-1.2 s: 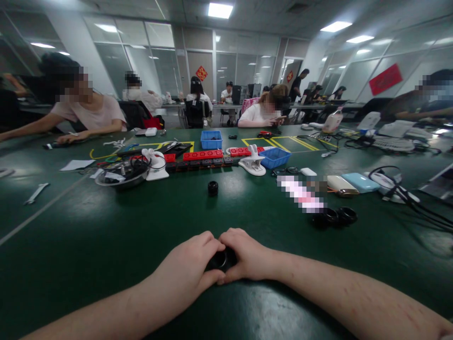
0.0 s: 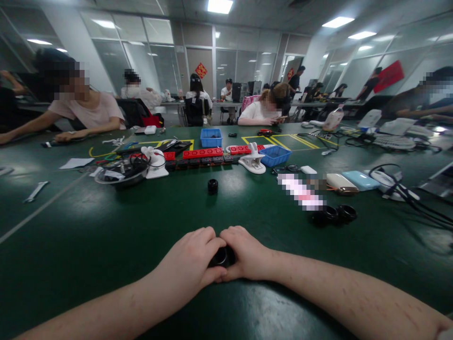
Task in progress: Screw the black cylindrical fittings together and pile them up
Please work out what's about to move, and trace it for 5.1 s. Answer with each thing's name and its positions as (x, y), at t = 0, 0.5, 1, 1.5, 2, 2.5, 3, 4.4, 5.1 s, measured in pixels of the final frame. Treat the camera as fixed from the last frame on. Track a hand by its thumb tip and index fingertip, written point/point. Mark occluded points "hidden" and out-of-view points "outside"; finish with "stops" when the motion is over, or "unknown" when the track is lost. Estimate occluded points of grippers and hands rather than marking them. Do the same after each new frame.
black cylindrical threaded fitting: (220, 256) (218, 260) (220, 258) (215, 252) (215, 259) (217, 249) (215, 259) (214, 257) (213, 249)
left hand: (220, 270)/(224, 252) (213, 273)/(231, 260) (214, 266)/(228, 256) (226, 264)/(215, 243) (211, 267)/(230, 257) (222, 258)/(214, 247) (207, 263)/(230, 261) (208, 267)/(228, 253) (223, 262)/(223, 233)
right hand: (215, 285)/(222, 254) (225, 281)/(217, 256) (218, 280)/(222, 254) (211, 286)/(216, 250) (218, 277)/(216, 254) (210, 277)/(217, 249) (221, 275)/(216, 254) (218, 276)/(216, 252) (213, 282)/(213, 239)

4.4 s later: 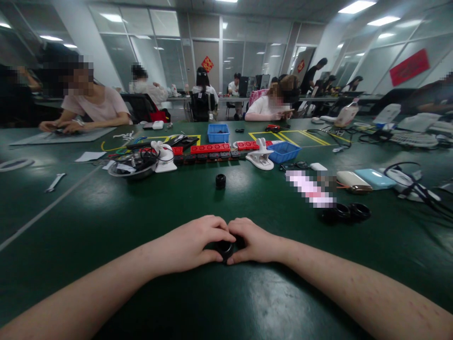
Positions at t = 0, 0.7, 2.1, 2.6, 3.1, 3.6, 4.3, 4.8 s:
left hand: (219, 257)/(238, 246) (234, 254)/(233, 226) (218, 253)/(243, 245) (221, 257)/(238, 244) (232, 256)/(235, 230) (217, 254)/(242, 246) (231, 259)/(222, 243) (242, 251)/(217, 239)
right hand: (228, 267)/(226, 244) (223, 272)/(223, 232) (231, 267)/(224, 244) (228, 266)/(226, 244) (230, 272)/(221, 238) (232, 266)/(224, 245) stops

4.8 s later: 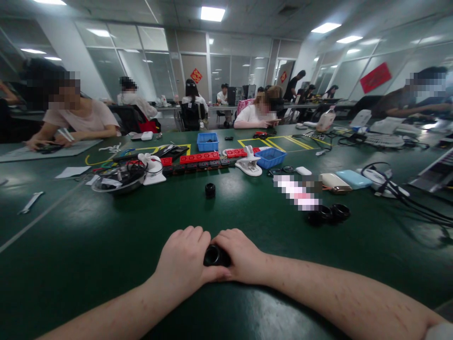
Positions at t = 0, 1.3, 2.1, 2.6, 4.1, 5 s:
black cylindrical threaded fitting: (212, 255) (204, 263) (204, 259) (207, 256) (225, 212) (261, 207)
black hexagonal ring nut: (224, 257) (232, 227) (228, 248) hidden (234, 248) (234, 248)
left hand: (229, 262)/(205, 252) (207, 273)/(212, 254) (205, 271)/(210, 252) (208, 270)/(211, 248) (207, 274)/(198, 221) (212, 277)/(204, 228)
right hand: (209, 284)/(215, 254) (225, 237)/(233, 224) (227, 254)/(225, 248) (211, 278)/(213, 248) (223, 216)/(226, 205) (255, 211)/(259, 204)

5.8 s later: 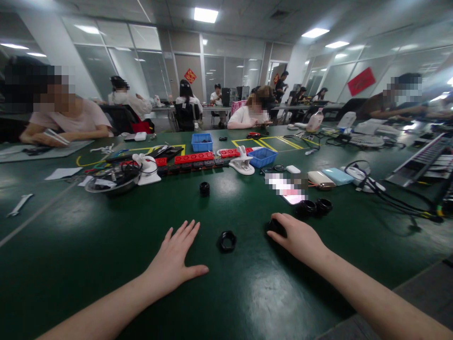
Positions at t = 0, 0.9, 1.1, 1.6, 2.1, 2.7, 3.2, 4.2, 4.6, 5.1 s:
black cylindrical threaded fitting: (277, 228) (323, 246) (326, 239) (324, 229) (322, 226) (317, 229) stops
black hexagonal ring nut: (227, 241) (227, 241) (227, 241) (227, 241) (227, 241) (228, 242) (229, 229) (263, 219) (277, 238) (311, 269)
right hand: (271, 231)/(271, 220) (324, 253)/(310, 239) (325, 247)/(313, 233) (317, 235)/(314, 224) (308, 228)/(320, 217) (224, 270)/(220, 220) (224, 240)/(221, 223) (255, 225)/(255, 213) (269, 244)/(268, 229) (301, 275)/(293, 257)

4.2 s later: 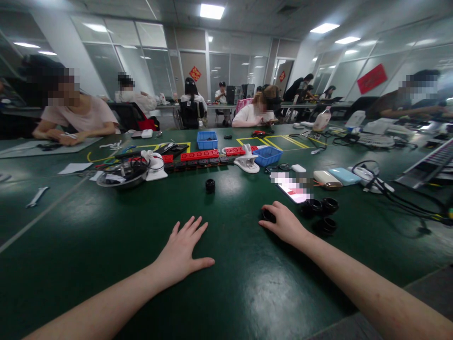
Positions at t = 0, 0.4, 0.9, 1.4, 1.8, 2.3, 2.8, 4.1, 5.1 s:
black hexagonal ring nut: (268, 216) (283, 235) (316, 266) (354, 211) (348, 221) (330, 224) stops
black cylindrical fitting with nut: (210, 185) (210, 185) (210, 185) (210, 185) (210, 185) (210, 185) (210, 185) (223, 234) hidden
right hand: (261, 222)/(261, 210) (275, 240)/(273, 226) (306, 272)/(299, 254) (341, 211)/(354, 197) (336, 215)/(345, 217) (322, 224)/(325, 214) (332, 215)/(341, 207) (281, 240)/(277, 228) (210, 282)/(214, 282)

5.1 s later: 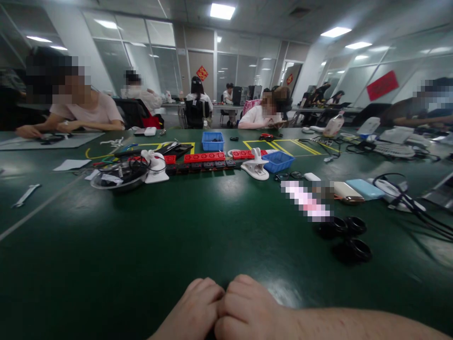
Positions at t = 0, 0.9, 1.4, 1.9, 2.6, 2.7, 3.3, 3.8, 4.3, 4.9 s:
black cylindrical fitting with nut: hidden (220, 313) (216, 319) (233, 330) (230, 326) (225, 323) (229, 339) (229, 336) (226, 328) (234, 330)
left hand: (228, 339)/(228, 329) (222, 334)/(225, 310) outside/(220, 329) outside/(228, 291) (228, 339)/(226, 307) outside/(227, 308) outside/(233, 311) outside/(232, 323) outside/(230, 315) outside/(235, 294)
right hand: outside/(220, 333) outside/(218, 308) outside outside/(219, 304) outside/(224, 321) outside/(220, 334) outside outside/(231, 326) outside outside/(219, 314)

